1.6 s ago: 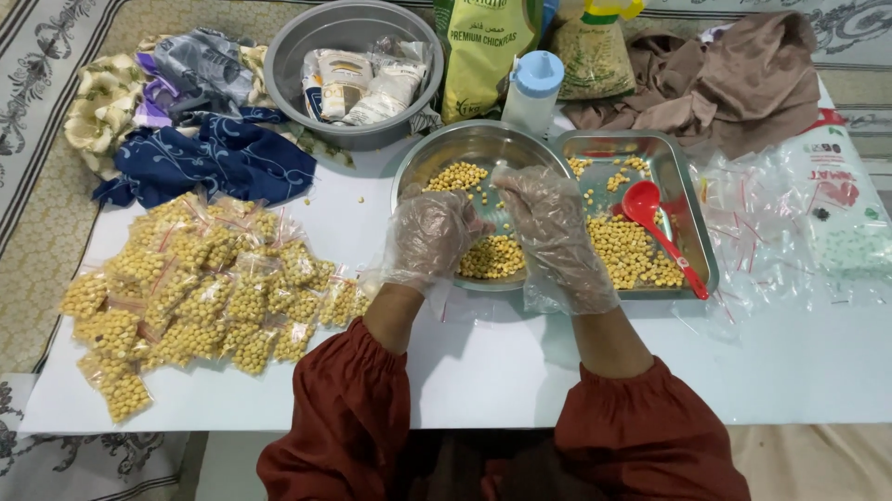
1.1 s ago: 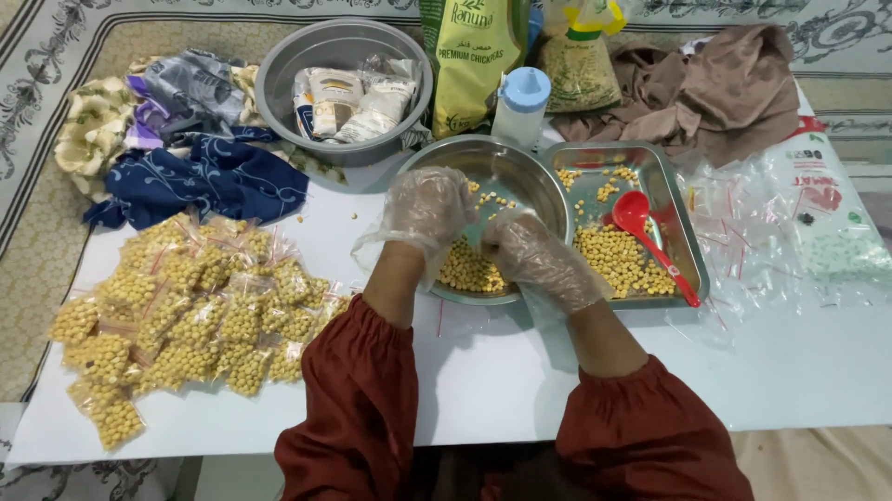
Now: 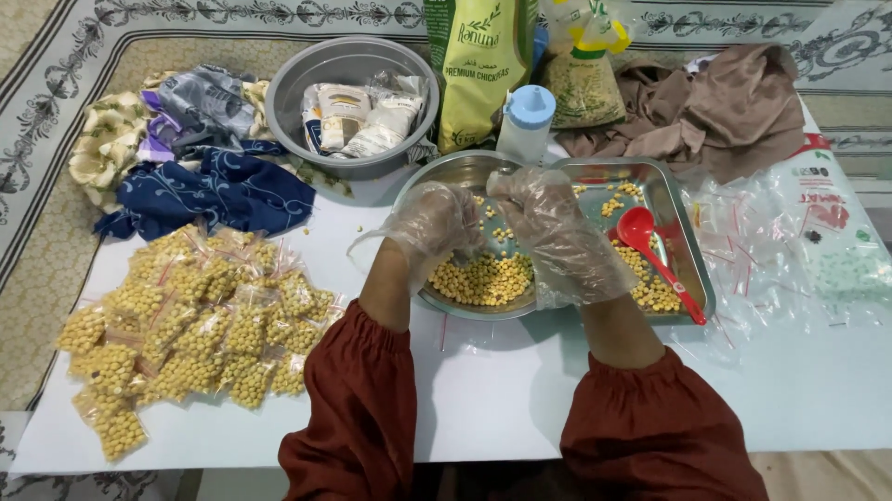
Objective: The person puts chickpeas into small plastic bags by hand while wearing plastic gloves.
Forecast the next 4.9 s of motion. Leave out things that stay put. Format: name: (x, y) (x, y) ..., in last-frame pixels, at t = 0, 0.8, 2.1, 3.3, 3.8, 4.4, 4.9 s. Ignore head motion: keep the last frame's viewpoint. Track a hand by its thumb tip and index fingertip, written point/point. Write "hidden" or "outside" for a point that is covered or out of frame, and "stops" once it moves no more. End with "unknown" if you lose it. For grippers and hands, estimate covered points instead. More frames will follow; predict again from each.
small clear zip bag of chickpeas: (477, 220) (479, 217) (462, 224) (450, 238) (465, 238) (446, 233) (472, 234)
left hand: (487, 247)/(475, 236) (494, 260)/(485, 246) (473, 238)/(463, 234) (443, 229)/(436, 234) (463, 225)/(469, 228) (459, 219)/(447, 229) (479, 254)/(469, 246)
right hand: (497, 197)/(484, 191) (491, 208)/(484, 191) (497, 235)/(498, 223) (478, 286)/(476, 275) (484, 219)/(476, 214) (484, 263)/(485, 245) (476, 218)/(471, 207)

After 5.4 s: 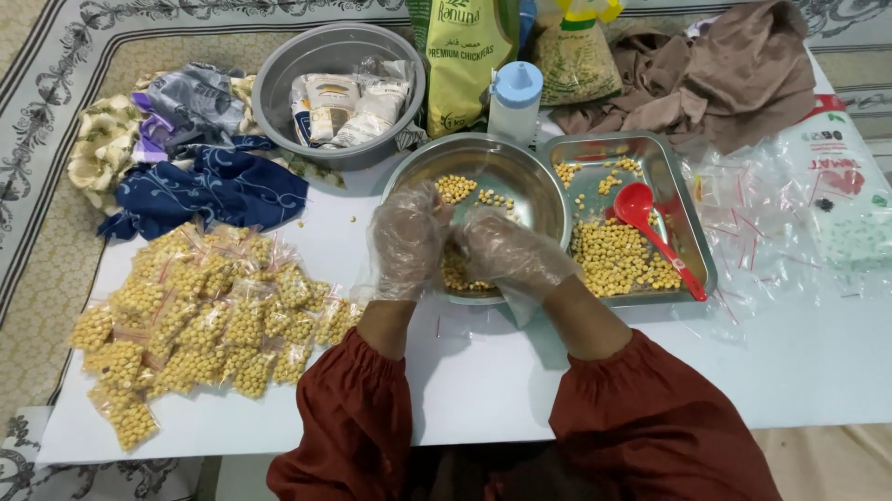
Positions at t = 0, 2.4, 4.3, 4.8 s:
left hand: (453, 193)/(448, 198) (468, 222)/(454, 220) (461, 217)/(450, 211) (460, 214)/(449, 212)
right hand: (478, 266)/(470, 254) (486, 258)/(485, 248) (474, 282)/(484, 256) (481, 235)/(478, 215)

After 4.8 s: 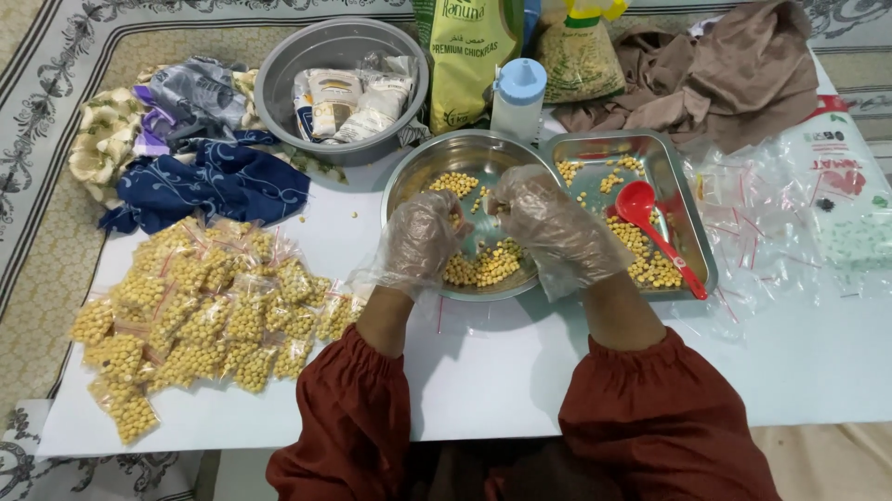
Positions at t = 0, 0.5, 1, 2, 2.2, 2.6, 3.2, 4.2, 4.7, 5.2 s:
small clear zip bag of chickpeas: (457, 221) (463, 223) (464, 217) (481, 224) stops
left hand: (460, 214)/(449, 211) (462, 222)/(466, 207) (474, 221)/(469, 201) (483, 214)/(489, 212) (488, 215)/(495, 216) (497, 231)/(487, 221) (499, 221)/(503, 209) (484, 209)/(495, 207) stops
right hand: (481, 234)/(478, 215) (500, 202)/(499, 191) (504, 205)/(498, 189) (489, 194)/(487, 170) (493, 201)/(487, 174) (499, 194)/(493, 171) (496, 195)/(487, 179) (501, 193)/(490, 177) (494, 197)/(486, 177) (493, 206)/(485, 176)

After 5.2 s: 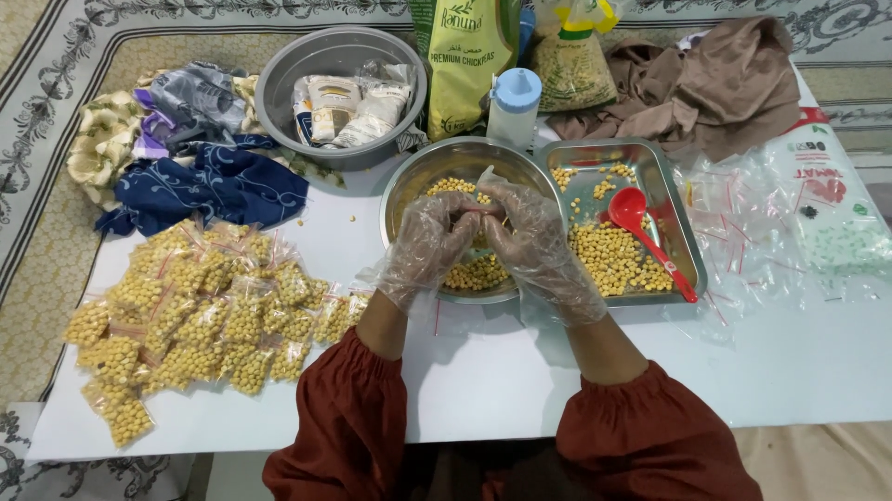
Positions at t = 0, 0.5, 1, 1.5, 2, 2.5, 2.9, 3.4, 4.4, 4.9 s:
left hand: (482, 216)/(485, 209) (483, 217)/(485, 211) (478, 219)/(486, 213) (485, 220)/(481, 218) (492, 225)/(472, 226) (487, 228)/(471, 226) (483, 233)/(475, 221) (496, 234)/(482, 232) (496, 235)/(490, 217) (482, 235)/(486, 209)
right hand: (487, 210)/(479, 181) (492, 199)/(491, 174) (495, 196)/(492, 172) (503, 192)/(499, 169) (503, 193)/(502, 170) (501, 194)/(499, 170) (494, 195)/(492, 172) (500, 195)/(496, 174) (489, 198)/(485, 177) (491, 198)/(486, 177)

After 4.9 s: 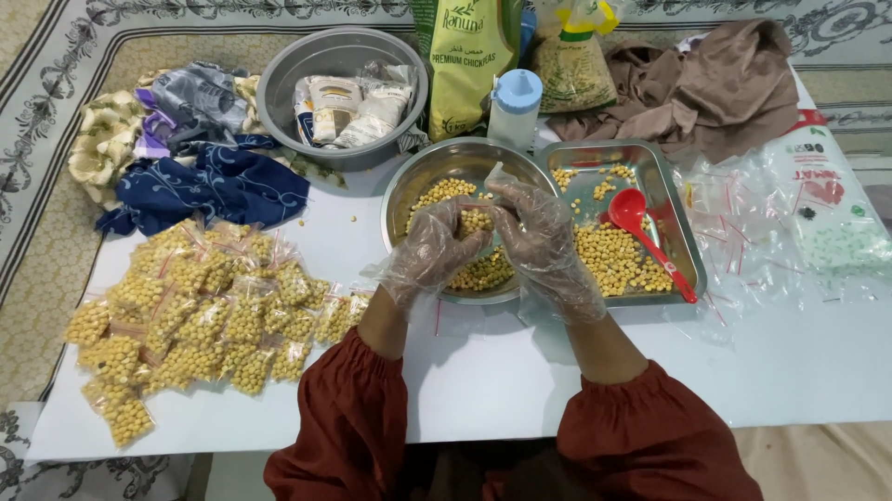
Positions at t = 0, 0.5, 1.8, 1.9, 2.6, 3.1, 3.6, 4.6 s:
left hand: (483, 235)/(487, 209) (496, 222)/(482, 224) (485, 208)/(484, 207) (483, 211)/(485, 212) (482, 207)/(484, 208) (483, 208)/(485, 208) (483, 205)/(486, 203) (476, 204)/(481, 204)

